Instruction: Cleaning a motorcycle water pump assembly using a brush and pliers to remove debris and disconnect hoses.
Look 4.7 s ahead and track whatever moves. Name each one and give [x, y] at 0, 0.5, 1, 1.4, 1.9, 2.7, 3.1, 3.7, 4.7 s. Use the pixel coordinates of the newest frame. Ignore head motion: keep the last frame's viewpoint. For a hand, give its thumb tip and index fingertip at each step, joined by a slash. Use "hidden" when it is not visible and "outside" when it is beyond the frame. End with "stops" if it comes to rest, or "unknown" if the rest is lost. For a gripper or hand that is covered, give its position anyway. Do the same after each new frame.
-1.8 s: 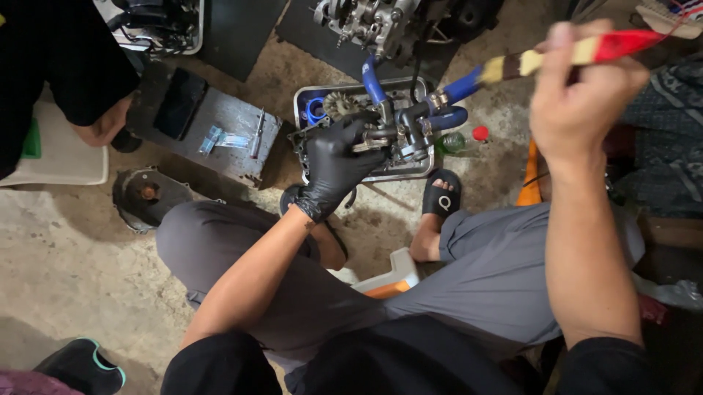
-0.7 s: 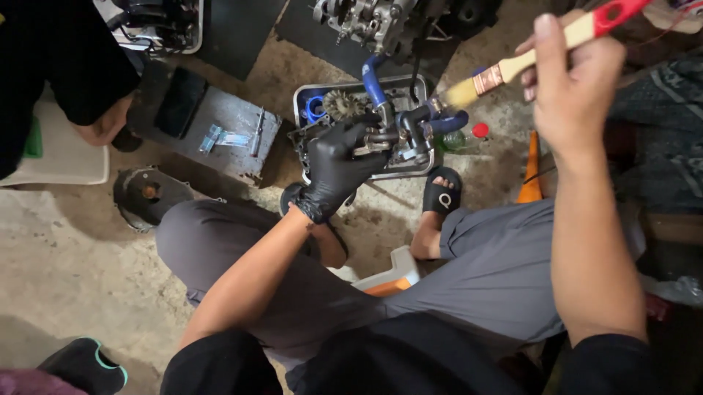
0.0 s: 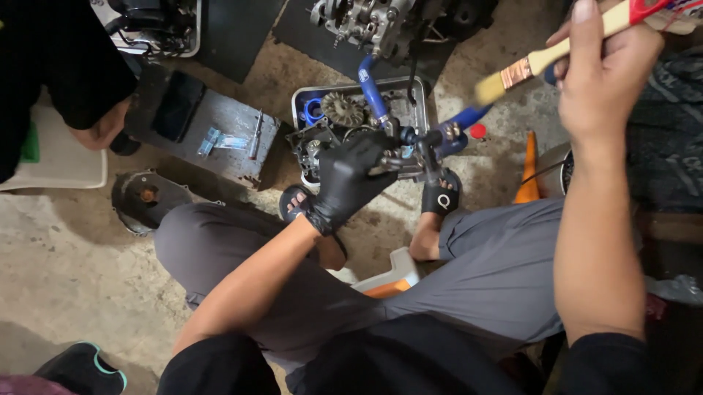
wooden paintbrush with red-tipped handle: [571, 46] [578, 48] [568, 31] [550, 31] [567, 36] [501, 90] [541, 73] [544, 64] [604, 31]
water pump assembly with blue hoses: [406, 151] [416, 171] [394, 135] [374, 115] [378, 115] [368, 113] [371, 117] [366, 114] [371, 118]
left hand: [396, 160]/[397, 145] [400, 187]/[403, 172] [375, 150]/[385, 149] [354, 126]/[366, 125] [356, 129]/[369, 127] [344, 123]/[359, 120] [355, 132]/[365, 129] [341, 130]/[355, 122] [346, 134]/[360, 131]
right hand: outside/[548, 46] outside/[572, 48] outside/[562, 25] [541, 15]/[529, 36] [556, 21]/[534, 38] [488, 85]/[480, 77] [531, 58]/[511, 75] [524, 56]/[529, 54] [615, 36]/[598, 20]

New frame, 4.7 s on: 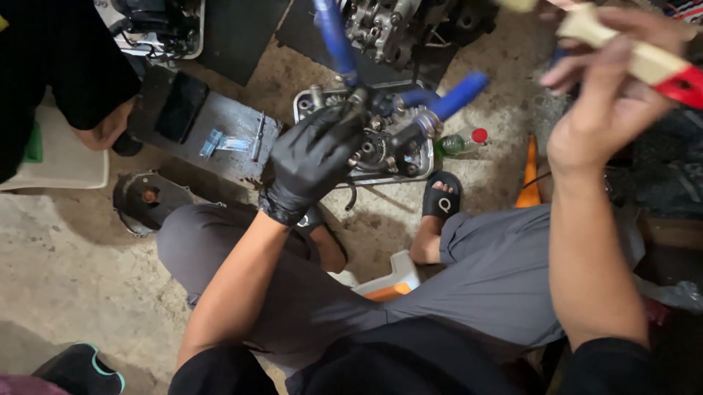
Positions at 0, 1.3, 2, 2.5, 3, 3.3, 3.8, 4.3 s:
wooden paintbrush with red-tipped handle: [610, 39] [473, 94] [495, 76] [570, 33] [476, 83] [468, 93] [478, 80] [559, 37]
water pump assembly with blue hoses: [376, 123] [405, 168] [405, 176] [410, 182] [403, 175] [405, 181] [406, 184] [403, 173]
left hand: [351, 138]/[364, 135] [385, 171]/[395, 175] [391, 181]/[397, 187] [396, 189]/[402, 194] [394, 183]/[403, 183] [399, 192]/[407, 186] [395, 191]/[404, 194] [386, 176]/[391, 187]
right hand: [620, 45]/[603, 29] [461, 88]/[460, 88] [482, 68]/[483, 68] [554, 22]/[545, 36] [468, 69]/[473, 82] [456, 84]/[454, 94] [473, 62]/[470, 77] [542, 23]/[538, 42]

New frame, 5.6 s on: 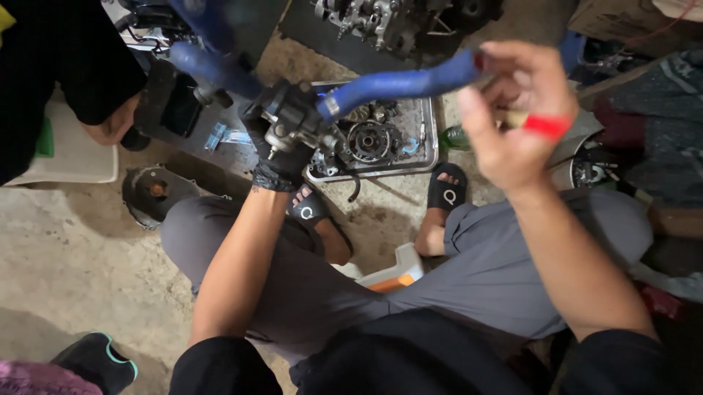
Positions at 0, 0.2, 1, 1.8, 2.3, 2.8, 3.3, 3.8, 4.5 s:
wooden paintbrush with red-tipped handle: [521, 121] [505, 154] [503, 101] [484, 140] [517, 121] [505, 78] [496, 66] [490, 69] [455, 93]
water pump assembly with blue hoses: [290, 114] [282, 115] [281, 106] [296, 113] [294, 119] [300, 111] [325, 104] [334, 104] [347, 112]
left hand: [257, 106]/[276, 86] [259, 106]/[280, 87] [262, 137]/[281, 122] [252, 145]/[273, 129] [251, 102]/[281, 82] [260, 94]/[292, 73] [289, 88]/[298, 84] [303, 87]/[312, 92] [321, 94]/[338, 91]
right hand: [468, 83]/[486, 61] [451, 113]/[482, 94] [455, 81]/[475, 83] [465, 94]/[486, 95] [480, 84]/[474, 68] [479, 59]/[482, 40] [492, 51]/[472, 54] [476, 48]/[471, 76] [438, 78]/[431, 89]

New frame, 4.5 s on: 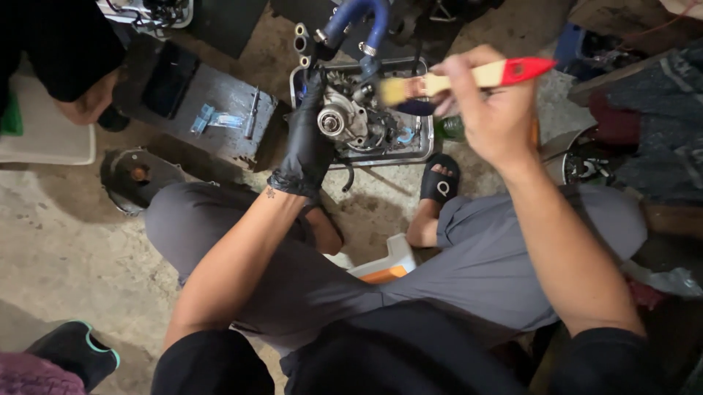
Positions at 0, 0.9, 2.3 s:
wooden paintbrush with red-tipped handle: [466, 80] [492, 50] [437, 119]
water pump assembly with blue hoses: [347, 97] [374, 97] [370, 117]
left hand: [320, 75]/[337, 74] [378, 106]/[367, 115] [343, 72]/[336, 98]
right hand: [450, 63]/[440, 75] [485, 51]/[473, 77] [405, 118]/[418, 130]

